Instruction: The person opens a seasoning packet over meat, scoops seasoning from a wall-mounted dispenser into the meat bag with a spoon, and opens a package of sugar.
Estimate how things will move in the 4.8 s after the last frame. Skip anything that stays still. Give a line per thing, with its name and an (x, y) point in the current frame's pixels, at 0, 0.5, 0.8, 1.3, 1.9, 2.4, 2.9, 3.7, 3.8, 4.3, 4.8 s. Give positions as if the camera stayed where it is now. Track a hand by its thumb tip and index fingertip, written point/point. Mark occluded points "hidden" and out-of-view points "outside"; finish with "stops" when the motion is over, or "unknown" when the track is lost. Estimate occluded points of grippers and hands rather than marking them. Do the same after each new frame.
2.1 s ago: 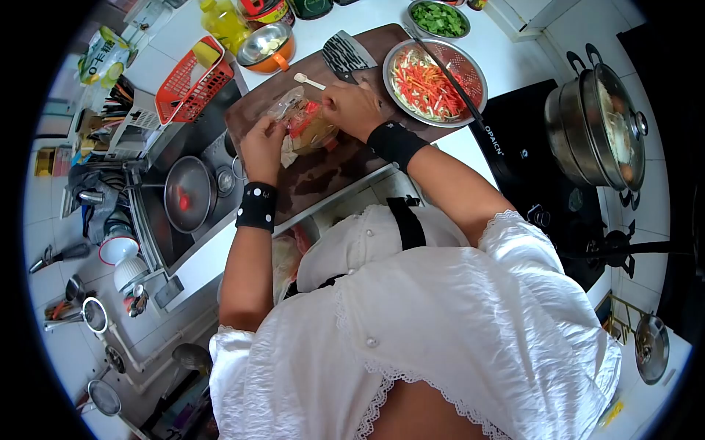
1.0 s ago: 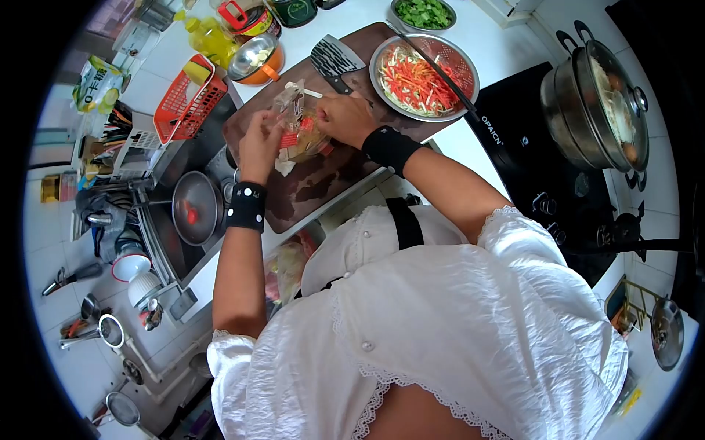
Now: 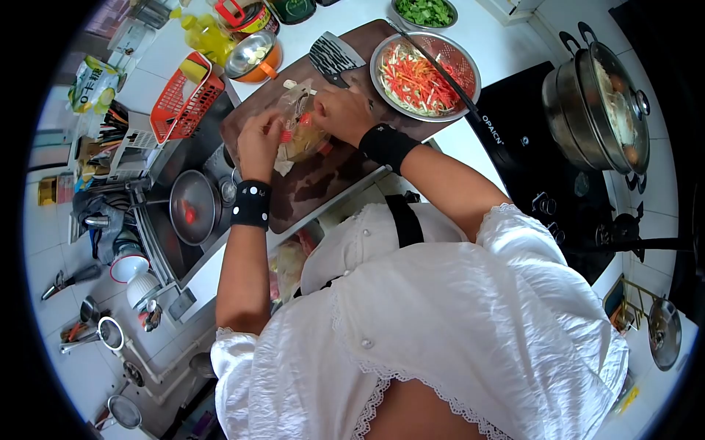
clear seasoning packet with red print: (295, 112) (281, 109) (284, 111) (279, 111) (276, 110) (293, 128) (291, 133) (286, 121) (286, 124) (276, 119) (279, 115)
left hand: (280, 119)/(277, 112) (271, 117)/(271, 111) (275, 121)/(276, 117) (269, 119)/(276, 122) (269, 121)/(274, 120) (272, 136)/(273, 129) (271, 137)/(272, 130) (272, 130)/(266, 133) (272, 132)/(267, 133) (271, 128)/(264, 135) (273, 126)/(269, 127)
right hand: (317, 115)/(324, 113) (301, 114)/(306, 108) (300, 111)/(304, 110) (304, 111)/(307, 107) (308, 119)/(310, 113) (311, 109)/(312, 107) (304, 116)/(305, 115) (312, 111)/(314, 110) (312, 113)/(315, 110) (314, 108)/(319, 108) (306, 114)/(313, 113)

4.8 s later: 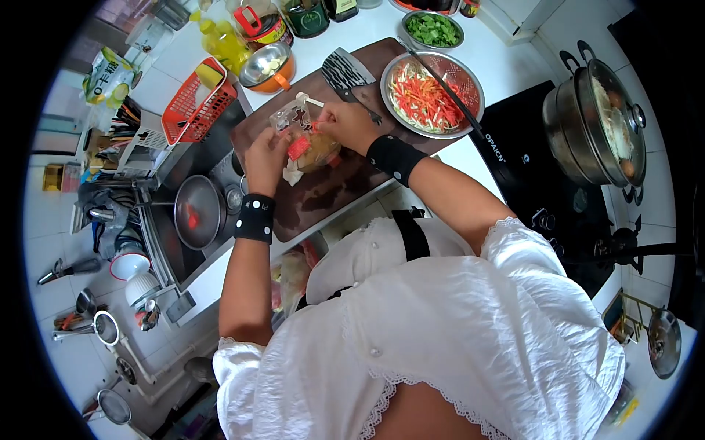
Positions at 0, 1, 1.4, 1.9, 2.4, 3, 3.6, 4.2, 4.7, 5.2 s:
clear seasoning packet with red print: (293, 125) (292, 125) (294, 128) (299, 132) (297, 130) (297, 137) (281, 129) (281, 121) (293, 129) (271, 136)
left hand: (287, 135)/(282, 136) (284, 133)/(282, 130) (282, 138)/(280, 133) (282, 142)/(281, 137) (282, 137)/(281, 135) (279, 145)/(278, 143) (274, 141)/(273, 142) (278, 133)/(278, 130) (282, 136)/(280, 131) (271, 149)/(273, 146)
right hand: (319, 126)/(325, 125) (320, 122)/(322, 120) (322, 121)/(323, 118) (324, 125)/(321, 117) (324, 128)/(326, 125) (329, 121)/(332, 119) (323, 115)/(329, 114) (317, 108)/(322, 111) (318, 117)/(322, 116) (304, 127)/(306, 125)

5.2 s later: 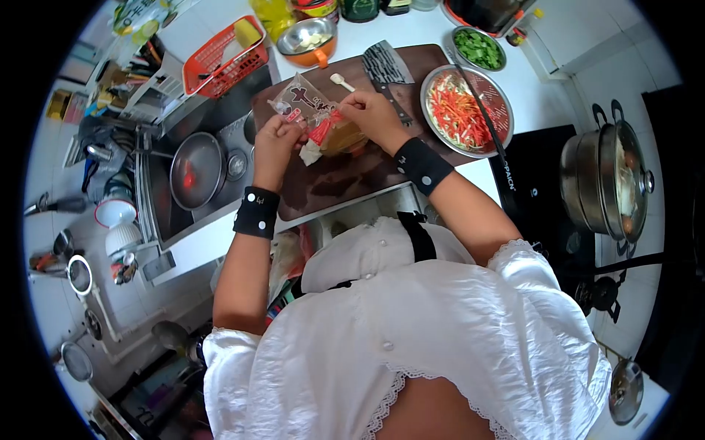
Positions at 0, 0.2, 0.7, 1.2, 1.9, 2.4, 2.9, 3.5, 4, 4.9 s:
clear seasoning packet with red print: (305, 110) (277, 139) (232, 284) (250, 261) hidden hidden hidden hidden hidden hidden
clear spice drawer of tan powder: (344, 136) (344, 136) (344, 136) (344, 136) (346, 131) (357, 151) (353, 145) stops
small cream plastic spoon: (343, 82) (343, 82) (343, 82) (343, 82) (343, 82) (343, 82) (343, 82) (345, 84) (344, 81) (350, 139)
left hand: (302, 123)/(303, 121) (275, 155)/(279, 153) (233, 291)/(231, 286) (259, 270)/(257, 275) (328, 167)/(315, 148) (336, 172)/(326, 159) (331, 169)/(322, 153) (308, 160)/(306, 145) (313, 154)/(313, 157) (350, 193)/(353, 191)
right hand: (341, 110)/(343, 108) (315, 133)/(318, 132) (297, 177)/(298, 177) (361, 125)/(364, 114) (372, 127)/(376, 123) (380, 139)/(383, 137) (379, 145)/(381, 137) (361, 92)/(366, 88) (354, 89)/(362, 88) (374, 176)/(380, 170)

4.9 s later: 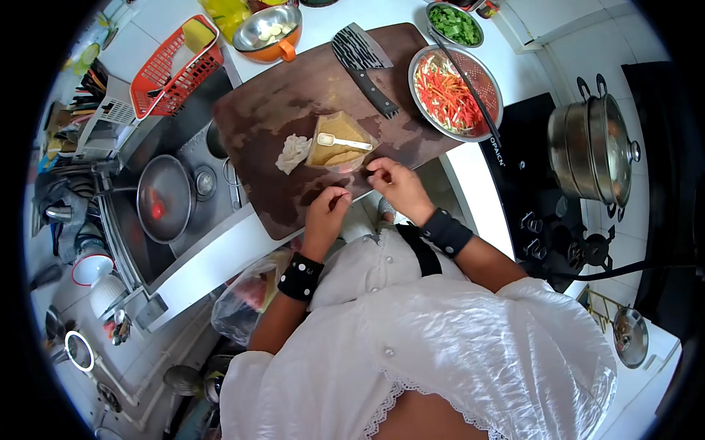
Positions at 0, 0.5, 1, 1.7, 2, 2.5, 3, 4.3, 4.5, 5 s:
clear spice drawer of tan powder: (340, 143) (339, 139) (360, 104) outside outside outside outside hidden hidden hidden
small cream plastic spoon: (343, 142) (343, 142) (354, 100) hidden hidden hidden hidden hidden hidden hidden
clear spice drawer of white granules: hidden hidden hidden hidden hidden hidden hidden outside outside (317, 124)
round rotating spice rack with red plastic cover: (463, 3) (463, 3) (463, 3) (463, 3) (463, 3) (463, 3) hidden outside stops
left hand: (345, 198)/(347, 195) (331, 203)/(334, 200) (313, 212)/(317, 213) (298, 169)/(300, 171) (305, 160)/(307, 160) (316, 147)/(320, 150) (318, 139)/(322, 142) (318, 144)/(314, 129) (333, 79)/(330, 61) (286, 128)/(271, 88)
right hand: (370, 177)/(375, 168) (340, 173)/(358, 166) (365, 133)/(380, 131) outside outside outside outside outside (477, 2)/outside (342, 145)/(356, 124)

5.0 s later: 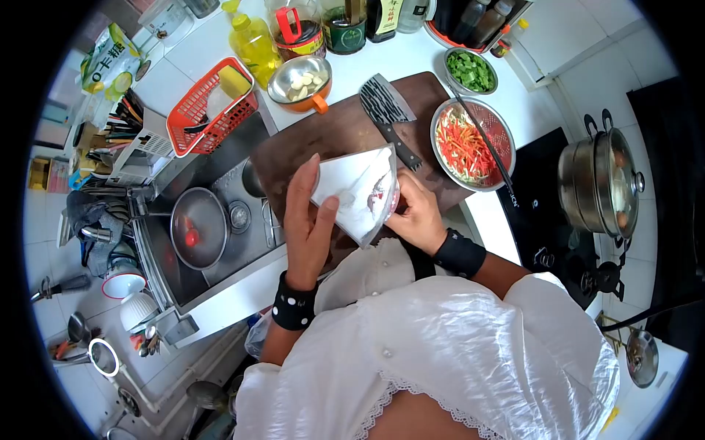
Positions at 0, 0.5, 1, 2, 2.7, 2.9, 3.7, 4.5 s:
clear spice drawer of white granules: (356, 192) (343, 187) (354, 190) (373, 203) (362, 207) (362, 208) (374, 214) (384, 224)
white plastic spoon: (359, 187) (348, 182) (355, 188) (384, 195) (387, 222) (388, 229) (393, 210) (406, 237)
left hand: (332, 197)/(316, 160) (327, 190)/(307, 158) (350, 216)/(318, 181) (373, 226)/(339, 185) (334, 223)/(336, 193) (337, 224)/(335, 190) (347, 231)/(339, 192) (361, 241)/(351, 195)
right hand: (376, 208)/(387, 191) (368, 203)/(379, 187) (427, 175)/(422, 165) (411, 183)/(407, 172) (419, 209)/(427, 200) (414, 219)/(418, 210) (432, 201)/(437, 193) (440, 217)/(440, 209)

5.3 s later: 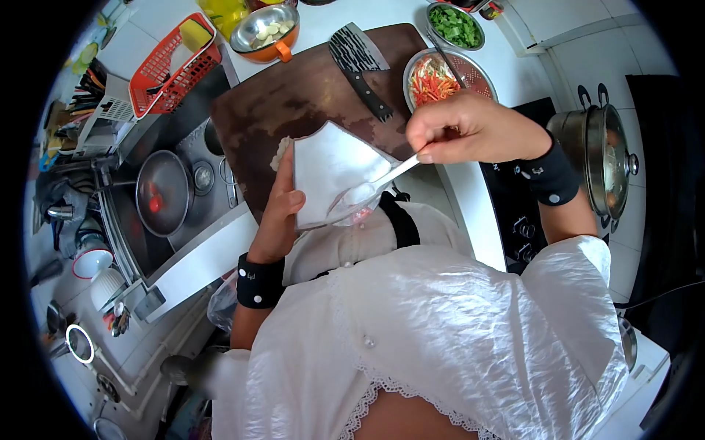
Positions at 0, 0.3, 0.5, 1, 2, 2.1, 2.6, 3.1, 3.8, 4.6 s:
clear spice drawer of white granules: (340, 175) (337, 174) (336, 182) (317, 152) (307, 144) (309, 145) (318, 152) (331, 156) (334, 161) (322, 153)
white plastic spoon: (381, 180) (387, 177) (374, 153) (363, 125) (338, 131) (338, 117) (349, 151) (355, 142) (351, 153) (322, 148)
left hand: (302, 191)/(304, 141) (298, 188)/(303, 144) (302, 197)/(307, 144) (292, 180)/(285, 124) (292, 180)/(272, 123) (294, 180)/(275, 124) (295, 184)/(286, 131) (302, 186)/(294, 132) (311, 194)/(294, 131) (291, 182)/(292, 138)
right hand: (426, 160)/(427, 157) (430, 153)/(434, 149) (423, 142)/(425, 137) (417, 134)/(422, 121) (379, 142)/(379, 127) (379, 136)/(383, 120) (382, 157)/(382, 143) (387, 153)/(391, 141) (400, 150)/(406, 146) (409, 134)/(412, 121)

